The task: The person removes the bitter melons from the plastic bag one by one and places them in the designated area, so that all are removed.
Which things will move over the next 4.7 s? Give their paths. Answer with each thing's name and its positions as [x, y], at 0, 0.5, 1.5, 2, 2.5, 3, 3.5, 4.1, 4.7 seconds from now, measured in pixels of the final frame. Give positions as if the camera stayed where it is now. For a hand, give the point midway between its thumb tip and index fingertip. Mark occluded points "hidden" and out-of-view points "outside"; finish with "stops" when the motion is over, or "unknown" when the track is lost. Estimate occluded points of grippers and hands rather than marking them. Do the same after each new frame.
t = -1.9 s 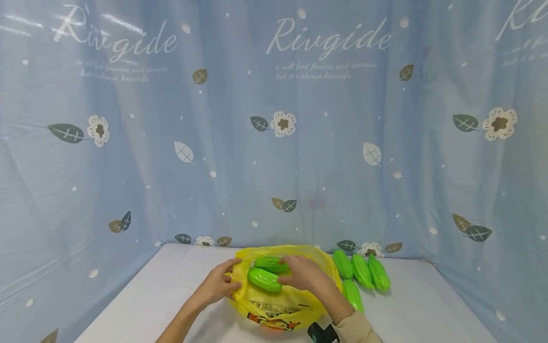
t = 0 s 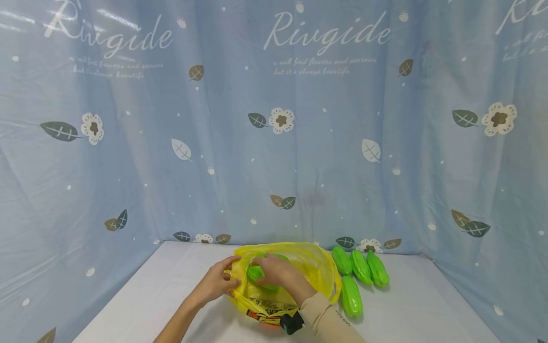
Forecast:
green bitter melon: [261, 276] [264, 281] [271, 286] [274, 284] [274, 281] [283, 278] [295, 279] [316, 277] [332, 278]
right hand: [252, 278] [256, 284] [262, 288] [266, 287] [267, 284] [276, 279] [286, 278] [307, 276] [324, 274]

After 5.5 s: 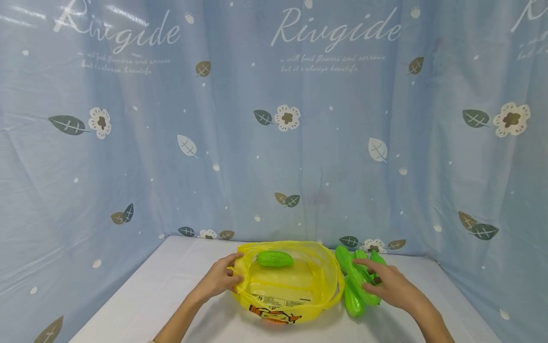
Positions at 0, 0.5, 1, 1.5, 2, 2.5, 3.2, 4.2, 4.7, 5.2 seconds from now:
green bitter melon: [362, 283] [374, 288] [379, 296] [380, 304] [382, 309] [379, 305] stops
right hand: [356, 280] [366, 284] [368, 290] [371, 298] [372, 300] [369, 297] [368, 293] [371, 288] [372, 283] [366, 278]

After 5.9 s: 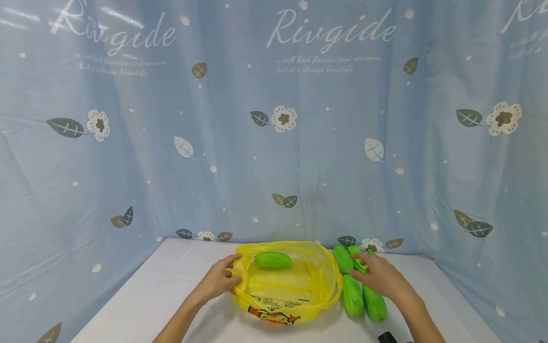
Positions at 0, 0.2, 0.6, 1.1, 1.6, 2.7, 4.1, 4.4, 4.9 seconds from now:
green bitter melon: [273, 260] [273, 260] [273, 260] [273, 260] [273, 260] [273, 260] [271, 262] [271, 265] [276, 272]
right hand: [348, 269] [338, 262] [325, 257] [317, 257] [301, 260] [277, 267] [265, 269] [268, 272] [268, 276]

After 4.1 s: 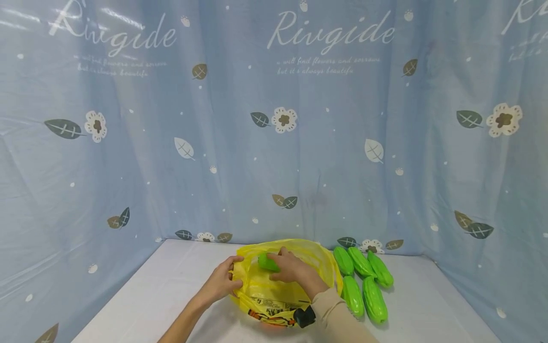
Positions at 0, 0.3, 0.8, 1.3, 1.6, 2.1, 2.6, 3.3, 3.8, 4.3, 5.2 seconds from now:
green bitter melon: [271, 263] [271, 266] [276, 273] [279, 277] [280, 278] [283, 278] [291, 276] [296, 275] [304, 277] [314, 274] [337, 272]
right hand: [265, 270] [268, 273] [268, 277] [272, 276] [271, 278] [273, 277] [280, 275] [287, 272] [295, 272] [306, 267] [332, 267]

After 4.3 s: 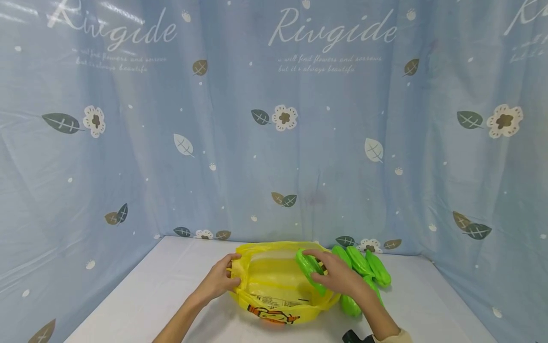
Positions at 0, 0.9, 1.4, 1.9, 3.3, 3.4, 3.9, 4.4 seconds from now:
green bitter melon: [313, 272] [336, 271] [352, 271] [369, 278] [393, 294] [395, 296] [401, 310] [397, 308]
right hand: [305, 266] [330, 266] [352, 270] [367, 275] [387, 286] [389, 288] [395, 301] [392, 298]

